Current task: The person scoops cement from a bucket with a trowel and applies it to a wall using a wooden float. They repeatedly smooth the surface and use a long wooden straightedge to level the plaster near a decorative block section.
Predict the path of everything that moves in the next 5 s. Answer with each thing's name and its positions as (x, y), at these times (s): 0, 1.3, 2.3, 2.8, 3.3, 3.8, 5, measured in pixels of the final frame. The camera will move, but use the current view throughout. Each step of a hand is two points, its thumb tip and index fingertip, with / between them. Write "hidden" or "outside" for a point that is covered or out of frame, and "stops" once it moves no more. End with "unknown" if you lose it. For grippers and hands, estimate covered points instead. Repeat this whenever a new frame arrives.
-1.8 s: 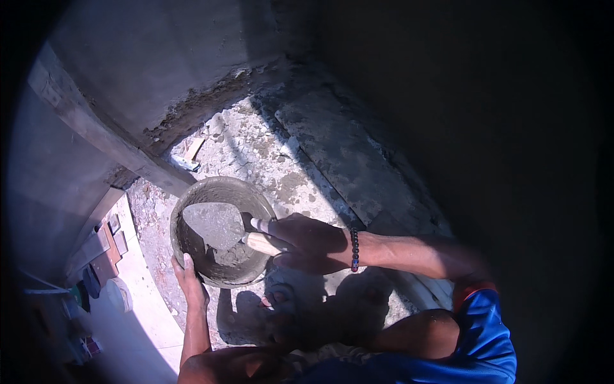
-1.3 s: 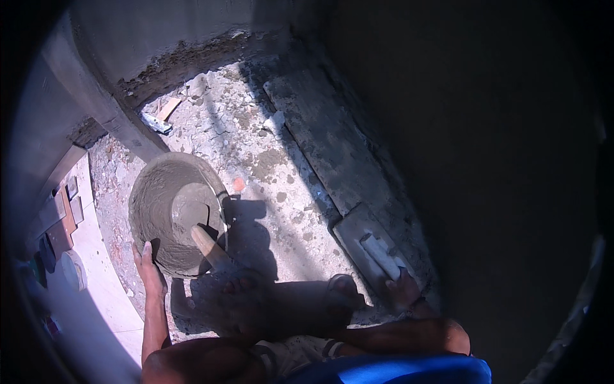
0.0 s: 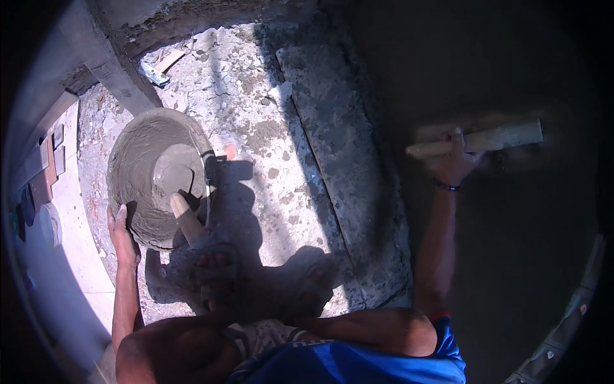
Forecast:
cement-coated bucket: (161, 179) (156, 190) (157, 187) (154, 192) (163, 192) (161, 198) (161, 206)
wooden plastering float: (482, 142) (444, 98) (474, 171) (429, 60) (440, 106) (423, 22) (397, 10)
left hand: (122, 208)/(115, 203) (118, 212)/(112, 207) (118, 211)/(110, 208) (117, 217)/(107, 215) (122, 217)/(113, 215) (121, 222)/(113, 221) (120, 224)/(113, 224)
right hand: (456, 130)/(474, 128) (413, 93)/(429, 90) (451, 162)/(459, 160) (398, 53)/(417, 51) (414, 102)/(427, 101) (397, 15)/(415, 17) (370, 7)/(390, 7)

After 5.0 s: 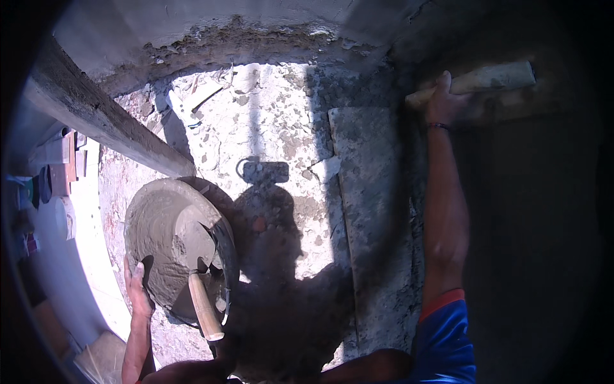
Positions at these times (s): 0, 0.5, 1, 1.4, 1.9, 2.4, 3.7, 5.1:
cement-coated bucket: (180, 250) (185, 248) (183, 237) (179, 232) (179, 223) (181, 211) (297, 311) (329, 317)
metal trowel with wooden handle: (196, 276) (196, 276) (196, 276) (196, 276) (196, 276) (196, 276) (196, 276) (352, 340)
wooden plastering float: (476, 89) (484, 132) (491, 238) (507, 309) (477, 285) (533, 351) (362, 380) (362, 380)
left hand: (136, 265)/(129, 255) (142, 265)/(133, 253) (139, 257)/(129, 245) (137, 254)/(129, 240) (137, 248)/(131, 232) (138, 236)/(134, 219) (253, 319)/(257, 266) (336, 296)/(360, 276)
right hand: (442, 71)/(463, 74) (454, 119)/(473, 119) (454, 219)/(460, 218) (478, 288)/(482, 286) (441, 287)/(456, 282) (501, 335)/(516, 326) (308, 339)/(322, 315) (365, 330)/(366, 322)

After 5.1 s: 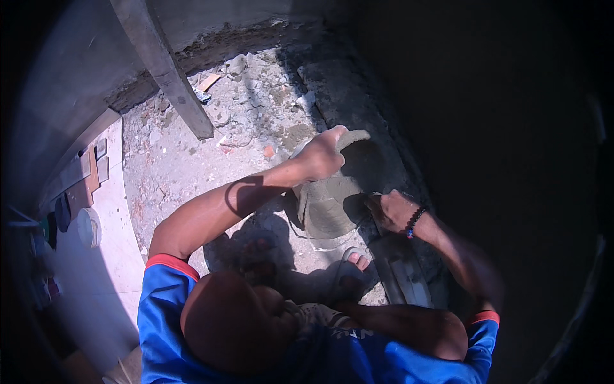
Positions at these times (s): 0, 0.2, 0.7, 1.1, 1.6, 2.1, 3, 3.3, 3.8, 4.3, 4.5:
cement-coated bucket: (338, 187) (336, 190) (340, 194) (339, 191) (336, 188) (332, 188) (319, 192) (335, 192) (334, 189) (336, 191) (352, 196)
metal trowel with wooden handle: (365, 199) (383, 181) (372, 199) (372, 211) (424, 183) (513, 187) (375, 189) (370, 190) (373, 211) (398, 192) (478, 174)
left hand: (334, 159)/(347, 141) (338, 160)/(349, 141) (347, 166)/(356, 143) (332, 158)/(342, 134) (323, 158)/(338, 138) (320, 158)/(334, 135) (305, 169)/(317, 145) (333, 167)/(343, 145) (326, 163)/(339, 140) (321, 164)/(334, 145) (337, 165)/(351, 147)
right hand: (379, 211)/(378, 205) (402, 202)/(402, 198) (379, 214)/(375, 204) (388, 230)/(394, 218) (435, 218)/(448, 202) (532, 221)/(522, 183) (399, 208)/(396, 202) (387, 199)/(387, 200) (394, 230)/(399, 215) (423, 221)/(430, 204) (500, 232)/(516, 206)

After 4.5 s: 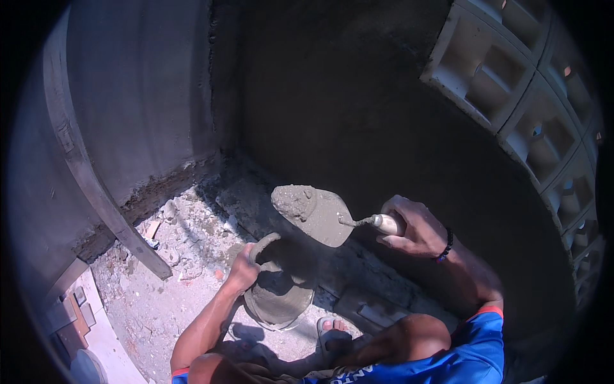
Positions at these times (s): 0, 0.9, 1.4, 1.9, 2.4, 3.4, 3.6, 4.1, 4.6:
cement-coated bucket: (280, 283) (271, 284) (242, 280) (240, 281) (240, 279) (238, 281) (241, 280) stops
metal trowel with wooden handle: (337, 220) (312, 288) (258, 271) stops
wooden plastering float: (370, 312) (370, 312) (358, 313) (373, 293) (444, 136) (411, 135) (383, 137) (421, 140) (412, 201)
left hand: (258, 267)/(261, 249) (245, 272)/(247, 253) (209, 287)/(198, 266) (207, 291)/(197, 270) (207, 289)/(197, 269) (204, 290)/(195, 270) (207, 288)/(198, 270) (205, 289)/(196, 271) (211, 287)/(204, 266)
right hand: (383, 241)/(386, 215) (348, 287)/(334, 276) (371, 319)/(375, 302) (385, 315)/(392, 302) (439, 163)/(444, 152) (412, 135)/(418, 129) (383, 161)/(395, 145) (419, 159)/(430, 152) (413, 220)/(423, 202)

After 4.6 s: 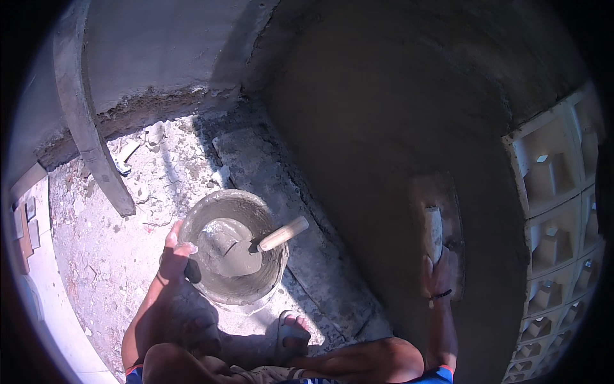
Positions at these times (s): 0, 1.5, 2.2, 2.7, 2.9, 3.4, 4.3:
wooden plastering float: (436, 238) (404, 234) (414, 231) (369, 203) (375, 248) (369, 205) (387, 274)
left hand: (192, 248)/(190, 218) (189, 248)/(188, 221) (190, 246)/(186, 222) (185, 257)/(172, 224) (190, 260)/(181, 232) (185, 260)/(173, 231) (192, 255)/(187, 234)
right hand: (427, 254)/(441, 241) (395, 250)/(407, 238) (403, 248)/(417, 238) (352, 211)/(365, 206) (362, 260)/(375, 253) (357, 212)/(371, 204) (377, 287)/(390, 276)

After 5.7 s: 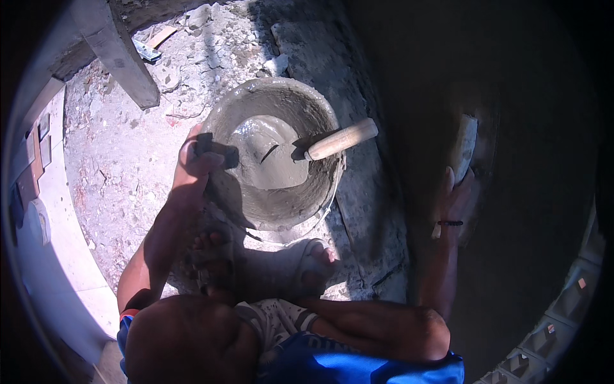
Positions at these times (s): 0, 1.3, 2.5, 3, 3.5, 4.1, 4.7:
cement-coated bucket: (272, 155) (266, 150) (274, 156) (268, 152) (272, 155) (275, 160) (274, 138)
wooden plastering float: (463, 163) (453, 151) (461, 202) (467, 140) (462, 193) (421, 45) (372, 53)
left hand: (217, 157)/(218, 127) (212, 160)/(209, 122) (220, 161)/(222, 122) (216, 156)/(208, 122) (221, 159)/(219, 129) (221, 164)/(215, 137) (233, 148)/(237, 104)
right hand: (447, 169)/(464, 166) (436, 158)/(452, 157) (443, 217)/(455, 215) (447, 147)/(459, 151) (448, 204)/(463, 198) (404, 40)/(419, 45) (359, 58)/(374, 57)

